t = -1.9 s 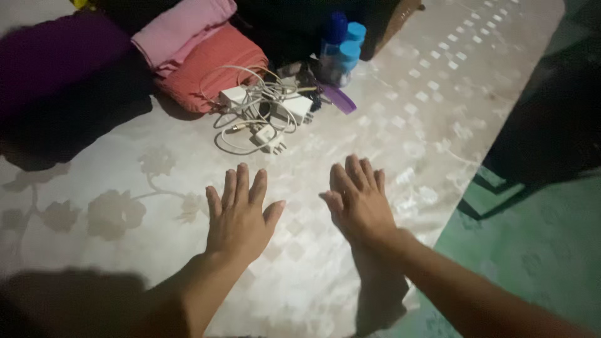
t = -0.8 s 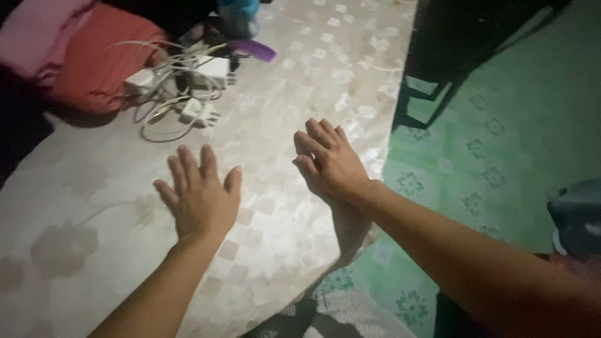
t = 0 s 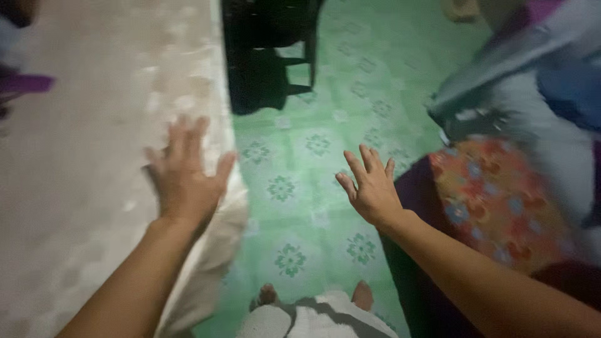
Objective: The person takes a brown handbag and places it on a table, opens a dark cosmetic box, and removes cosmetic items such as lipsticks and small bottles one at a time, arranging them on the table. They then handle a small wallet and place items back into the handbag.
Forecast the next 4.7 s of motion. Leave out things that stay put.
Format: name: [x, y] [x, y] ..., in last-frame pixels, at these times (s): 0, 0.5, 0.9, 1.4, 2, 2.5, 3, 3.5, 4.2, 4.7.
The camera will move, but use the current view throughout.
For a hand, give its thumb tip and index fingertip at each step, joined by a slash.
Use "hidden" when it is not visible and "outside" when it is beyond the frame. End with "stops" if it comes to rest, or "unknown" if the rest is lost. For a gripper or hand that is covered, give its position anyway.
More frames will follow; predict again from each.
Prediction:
brown crocheted handbag: [573, 280] [573, 280] [573, 280] [573, 280] [566, 270] [552, 264] [547, 225] [484, 174] [391, 104] [291, 67]
left hand: [234, 156]/[202, 117] [416, 178]/[427, 144] [456, 189]/[472, 161] [484, 193]/[502, 170] [481, 194]/[500, 169] [488, 192]/[507, 168] [479, 192]/[495, 162] [425, 201]/[426, 142] [359, 179]/[336, 141] [235, 159]/[217, 124]
right hand: [338, 178]/[348, 153] [467, 196]/[484, 184] [505, 251]/[534, 239] [551, 254]/outside [569, 277]/outside [572, 274]/[597, 284] [582, 218]/[594, 217] [532, 163]/[535, 156] [464, 54]/[456, 43] outside

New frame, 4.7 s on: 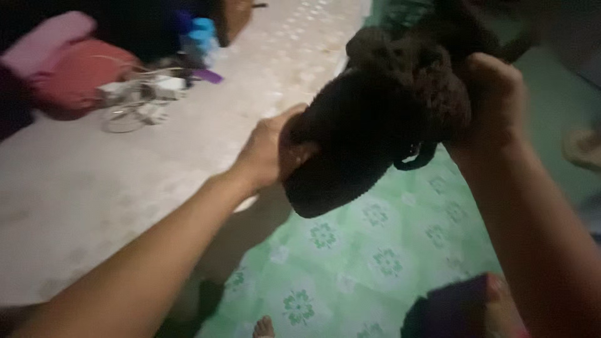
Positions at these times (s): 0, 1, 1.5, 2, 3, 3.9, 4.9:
brown crocheted handbag: [374, 117] outside [23, 158] [64, 176] [51, 195] [22, 194] [5, 202]
left hand: [316, 148]/[319, 126] outside outside [55, 139]/[47, 102] [66, 138]/[56, 128] [60, 143]/[62, 119] outside
right hand: [464, 61]/[451, 69] [52, 105]/[49, 103] [110, 143]/[100, 131] [128, 133]/[137, 134] [101, 146]/[103, 130] [75, 134]/[81, 130] [118, 167]/[118, 150]

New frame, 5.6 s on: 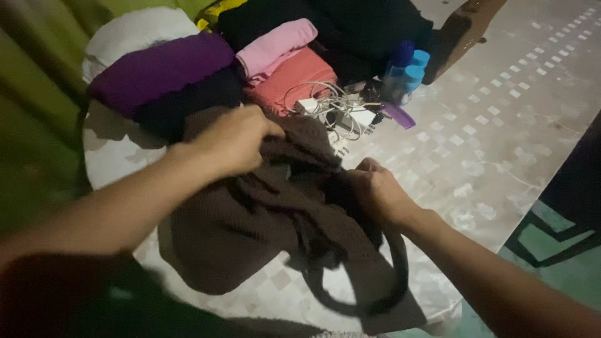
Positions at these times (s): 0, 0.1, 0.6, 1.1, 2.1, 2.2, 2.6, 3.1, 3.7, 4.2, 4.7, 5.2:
brown crocheted handbag: [263, 208] [262, 205] [235, 199] [228, 201] [230, 201] [230, 203] [231, 203] [233, 201] [233, 201] [229, 201] [221, 206] [214, 209]
dark gray box lid: hidden hidden hidden hidden [303, 151] [332, 155] [440, 142] [466, 143] [454, 146] [446, 141] stops
dark cosmetic box base: hidden hidden hidden hidden [303, 170] [330, 174] [433, 158] [459, 157] [447, 159] [436, 154] stops
sunglasses with gold arms: hidden hidden hidden hidden hidden hidden hidden hidden hidden [253, 165] [226, 168] [221, 166]
left hand: [254, 156]/[279, 136] [233, 145]/[260, 117] [233, 142]/[231, 119] [249, 125]/[268, 122] [223, 122]/[237, 111] [223, 129]/[240, 107] [251, 142]/[259, 120] [249, 211]/[261, 175] [231, 228]/[246, 193] [217, 241]/[237, 192] [173, 244]/[221, 189] [169, 241]/[207, 197]
right hand: [358, 189]/[342, 180] [351, 184]/[344, 176] [303, 185]/[301, 163] [272, 130]/[269, 137] [364, 163]/[363, 167] [391, 169]/[393, 172] [487, 173]/[483, 177] [508, 169]/[505, 175] [481, 161]/[512, 144] [276, 169]/[272, 147] [241, 182]/[236, 161] [229, 173]/[231, 157]

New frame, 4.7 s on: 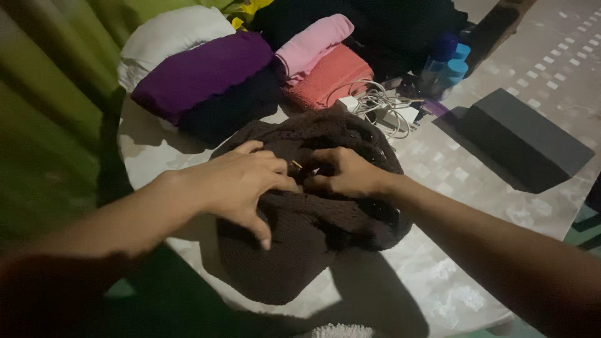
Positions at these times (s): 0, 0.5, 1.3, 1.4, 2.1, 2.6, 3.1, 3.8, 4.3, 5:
brown crocheted handbag: [300, 208] [293, 212] [296, 212] [296, 213] [303, 205] [307, 202] [291, 208] [280, 208] [279, 199] [279, 199]
dark gray box lid: [528, 138] [528, 138] [528, 138] [528, 138] [528, 138] [528, 138] [498, 145] [432, 167] [447, 168] [451, 167]
dark cosmetic box base: [520, 152] [520, 152] [520, 152] [520, 152] [520, 152] [520, 152] [492, 155] [428, 180] [443, 180] [436, 185]
sunglasses with gold arms: [302, 169] [293, 167] [361, 154] [420, 143] [443, 163] [395, 223] stops
left hand: [262, 250]/[298, 191] [257, 247]/[285, 199] [265, 251]/[288, 196] [275, 249]/[290, 194] [314, 224]/[312, 182] [395, 226]/[406, 182] [350, 220]/[346, 188] [339, 208]/[329, 174] [399, 188]/[374, 154] [370, 175]/[364, 161]
right hand: [311, 184]/[300, 162] [294, 175]/[292, 159] [409, 147]/[399, 144] [451, 137]/[439, 140] [483, 160]/[478, 158] [492, 146]/[525, 101] [485, 164]/[501, 129] [413, 196]/[439, 148] [428, 189]/[456, 154] [432, 194]/[459, 154]

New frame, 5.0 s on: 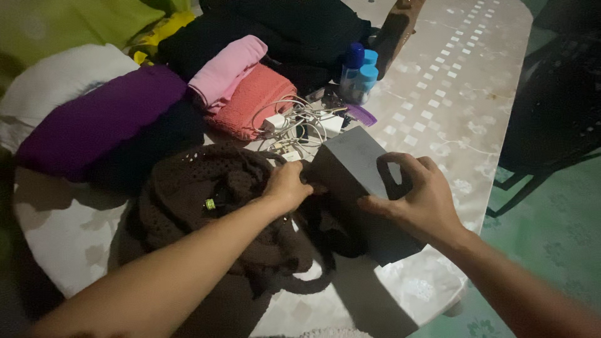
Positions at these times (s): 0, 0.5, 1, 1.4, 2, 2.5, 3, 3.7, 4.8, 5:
dark gray box lid: [364, 190] [372, 182] [439, 146] [442, 174] [439, 162] [439, 161] [447, 156] stops
dark cosmetic box base: [359, 205] [363, 207] [376, 200] [379, 204] [383, 201] [384, 194] [382, 193] [386, 188] [379, 148] [379, 147]
light green cosmetic tube: hidden hidden [363, 186] [363, 186] [363, 186] [363, 186] [363, 186] [369, 155] [385, 68] [384, 68]
left hand: [311, 189]/[304, 175] [300, 184]/[297, 178] [333, 192]/[336, 165] [349, 210]/[356, 192] [340, 210]/[352, 194] [338, 208]/[355, 194] [332, 205]/[345, 191] [338, 177]/[344, 147] [344, 185]/[348, 170] [342, 185]/[346, 169]
right hand: [364, 206]/[383, 160] [372, 199]/[394, 152] [436, 154]/[460, 120] [436, 190]/[457, 154] [445, 192]/[463, 143] [461, 196]/[475, 146] [406, 184]/[408, 164] [392, 154]/[387, 145] [394, 57]/[390, 53] [394, 58]/[390, 53]

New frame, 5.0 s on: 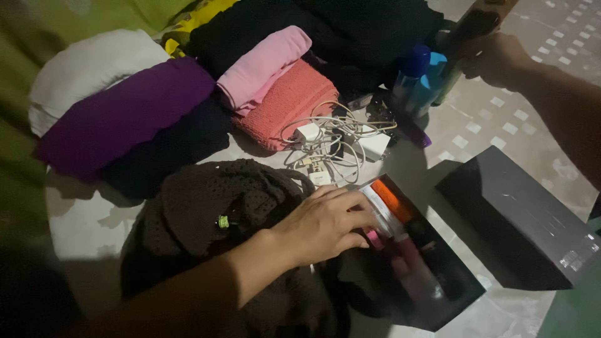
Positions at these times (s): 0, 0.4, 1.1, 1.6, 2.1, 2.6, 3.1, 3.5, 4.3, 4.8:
dark gray box lid: [518, 214] [518, 214] [518, 214] [500, 215] [333, 199] [256, 271] [291, 259] stops
dark cosmetic box base: [413, 255] [410, 256] [406, 310] outside outside outside [393, 305] [396, 299] [405, 280] [411, 264]
light green cosmetic tube: [449, 81] [453, 78] [450, 94] stops
dark lipstick tube: [439, 268] [439, 268] [439, 268] [439, 268] [439, 268] [439, 268] [439, 268] [431, 265] [420, 168] [445, 130]
left hand: [363, 248]/[372, 228] [362, 248]/[371, 228] [362, 234]/[367, 210] [366, 281]/[376, 251] [286, 88]/[288, 67] [346, 212]/[349, 188] [370, 224]/[389, 199] [368, 245]/[390, 197] [414, 223]/[411, 176] [386, 216]/[386, 175]
right hand: [465, 64]/[461, 57] [474, 67]/[463, 50] [409, 232]/[397, 205] [511, 259]/[538, 187] [351, 290]/[365, 182] outside/[267, 244] [406, 291]/[385, 242] [437, 318]/[397, 231] [419, 205]/[429, 147] [450, 131]/[462, 111]

